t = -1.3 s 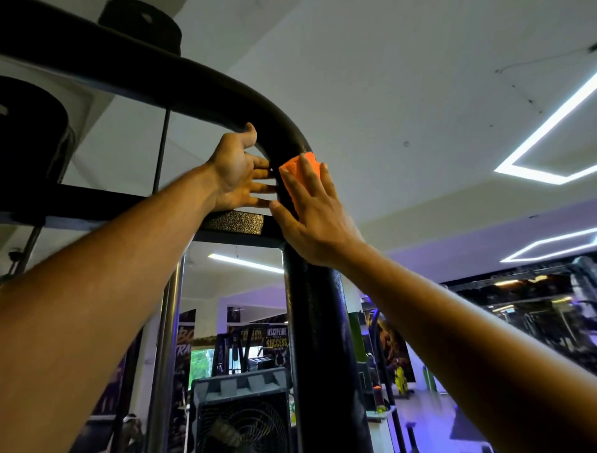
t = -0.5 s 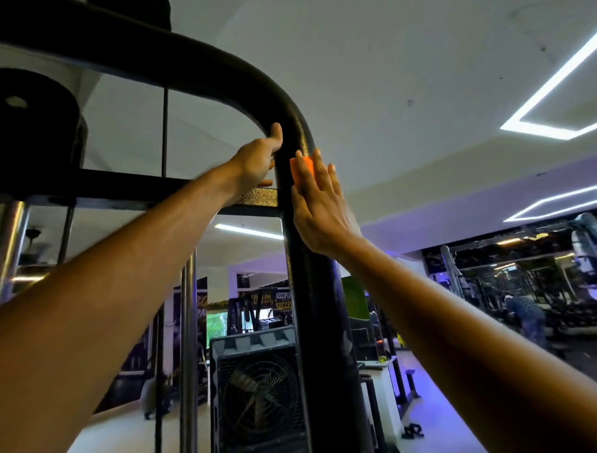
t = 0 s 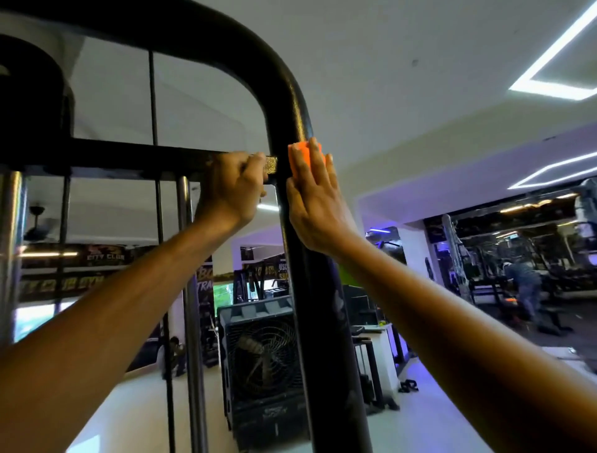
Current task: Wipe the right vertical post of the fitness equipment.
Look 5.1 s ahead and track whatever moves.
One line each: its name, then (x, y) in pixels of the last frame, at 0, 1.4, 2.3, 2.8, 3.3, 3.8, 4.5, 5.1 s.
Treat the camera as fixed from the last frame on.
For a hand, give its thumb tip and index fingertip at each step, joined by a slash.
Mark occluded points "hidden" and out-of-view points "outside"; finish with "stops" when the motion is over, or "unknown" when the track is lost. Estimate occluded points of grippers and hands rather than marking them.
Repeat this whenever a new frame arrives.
folded orange cloth: (305, 161) (319, 253) (329, 317) (338, 353) (349, 377) (352, 386) (358, 442) outside
left hand: (256, 154)/(260, 182) (282, 205)/(300, 212) (293, 248)/(297, 238) (297, 275)/(299, 265) (305, 314)/(307, 303) (310, 345)/(314, 337) (315, 400)/(318, 384) outside/(326, 445)
right hand: (289, 178)/(298, 141) (305, 285)/(316, 241) (314, 351)/(329, 305) (323, 390)/(338, 341) (333, 410)/(346, 358) (336, 424)/(350, 370) outside/(360, 440) outside

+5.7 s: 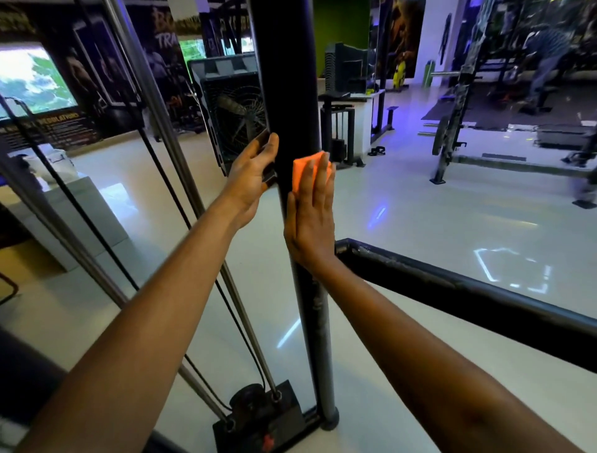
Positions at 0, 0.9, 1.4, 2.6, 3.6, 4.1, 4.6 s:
folded orange cloth: (312, 173) (318, 247) (318, 261) (323, 303) (325, 329) (323, 339) (324, 345)
left hand: (277, 138)/(282, 132) (287, 200)/(286, 192) (292, 238)/(292, 232) (301, 279)/(299, 268) (307, 322)/(311, 312) (304, 331)/(307, 318) (303, 340)/(308, 329)
right hand: (291, 194)/(315, 162) (301, 268)/(322, 238) (302, 282)/(323, 250) (312, 321)/(326, 299) (315, 341)/(327, 321) (314, 353)/(323, 331) (316, 358)/(325, 340)

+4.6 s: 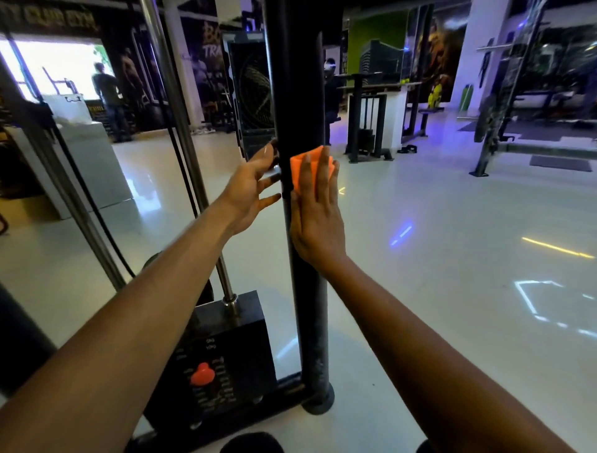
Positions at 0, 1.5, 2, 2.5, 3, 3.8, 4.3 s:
folded orange cloth: (312, 169) (320, 291) (317, 302) (317, 296) (319, 322) (321, 341) (318, 353)
left hand: (274, 152)/(286, 142) (291, 248)/(299, 246) (293, 260)/(300, 258) (297, 285)/(299, 280) (298, 302)/(303, 293) (301, 335)/(304, 326) (292, 341)/(304, 333)
right hand: (294, 195)/(314, 160) (302, 306)/(323, 283) (300, 317)/(320, 296) (305, 313)/(318, 288) (305, 338)/(322, 317) (309, 356)/(327, 336) (305, 368)/(320, 347)

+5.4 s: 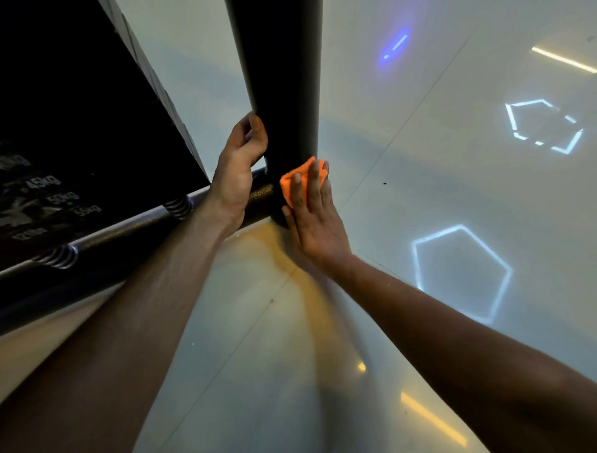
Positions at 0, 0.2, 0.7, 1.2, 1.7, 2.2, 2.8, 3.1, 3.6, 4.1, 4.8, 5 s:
folded orange cloth: (303, 181) (306, 140) (306, 156) (301, 169) (305, 186) (305, 190) (298, 192) (302, 190) (321, 192) (403, 183) hidden hidden
left hand: (262, 120)/(273, 117) (268, 126)/(275, 121) (270, 134)/(279, 127) (269, 138)/(282, 131) (273, 141)/(283, 133) (274, 140)/(284, 131) (277, 141)/(282, 133) (279, 145)/(283, 133) (281, 154)/(272, 135) (304, 199)/(277, 149) unknown
right hand: (288, 207)/(305, 166) (284, 168)/(320, 121) (283, 182)/(313, 141) (279, 194)/(303, 154) (287, 210)/(304, 172) (286, 212)/(306, 170) (298, 182)/(334, 162) (302, 178)/(334, 154) (315, 186)/(327, 154) (391, 187)/(386, 128) unknown

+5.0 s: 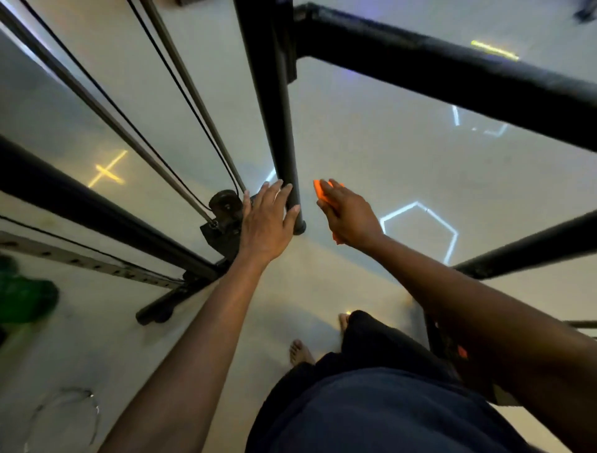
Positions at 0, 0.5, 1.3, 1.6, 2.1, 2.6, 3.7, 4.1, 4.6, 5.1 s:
folded orange cloth: (326, 202) (336, 66) (322, 8) (314, 12) (311, 6) (320, 9) (341, 17) (333, 14) (373, 28) (400, 32)
left hand: (296, 203)/(288, 181) (299, 79)/(291, 45) (282, 22)/outside (280, 19)/outside (277, 18)/outside (280, 22)/outside (281, 30)/outside (282, 38)/outside (315, 50)/(322, 7) (331, 32)/(344, 5)
right hand: (321, 200)/(322, 179) (326, 66)/(332, 35) (319, 27)/outside (317, 28)/(318, 1) (311, 22)/outside (323, 36)/outside (339, 44)/(344, 1) (334, 37)/outside (373, 54)/(378, 9) (389, 45)/(407, 11)

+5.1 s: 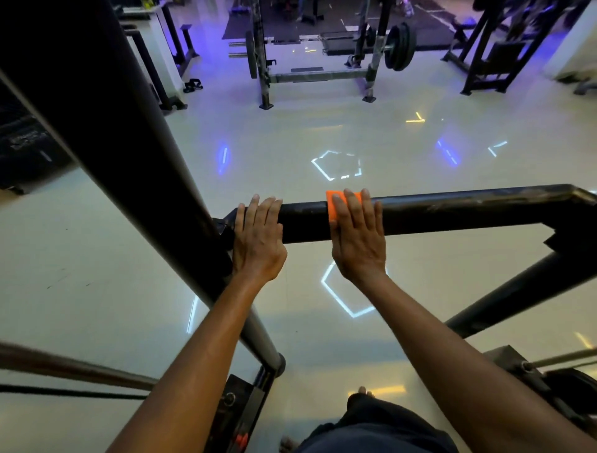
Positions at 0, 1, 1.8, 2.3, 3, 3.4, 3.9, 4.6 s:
folded orange cloth: (344, 207) (348, 209) (395, 202) (417, 201) (436, 200) (419, 203) (424, 204) (409, 205)
left hand: (273, 225)/(274, 199) (277, 223)/(279, 199) (315, 219)/(314, 197) (345, 218)/(342, 198) (369, 217)/(365, 196) (363, 222)/(369, 194) (351, 215)/(354, 197) (362, 220)/(364, 200)
right hand: (339, 219)/(342, 191) (331, 220)/(344, 192) (389, 214)/(394, 188) (401, 212)/(407, 187) (430, 215)/(435, 187) (411, 219)/(421, 191) (413, 222)/(432, 191) (389, 220)/(401, 192)

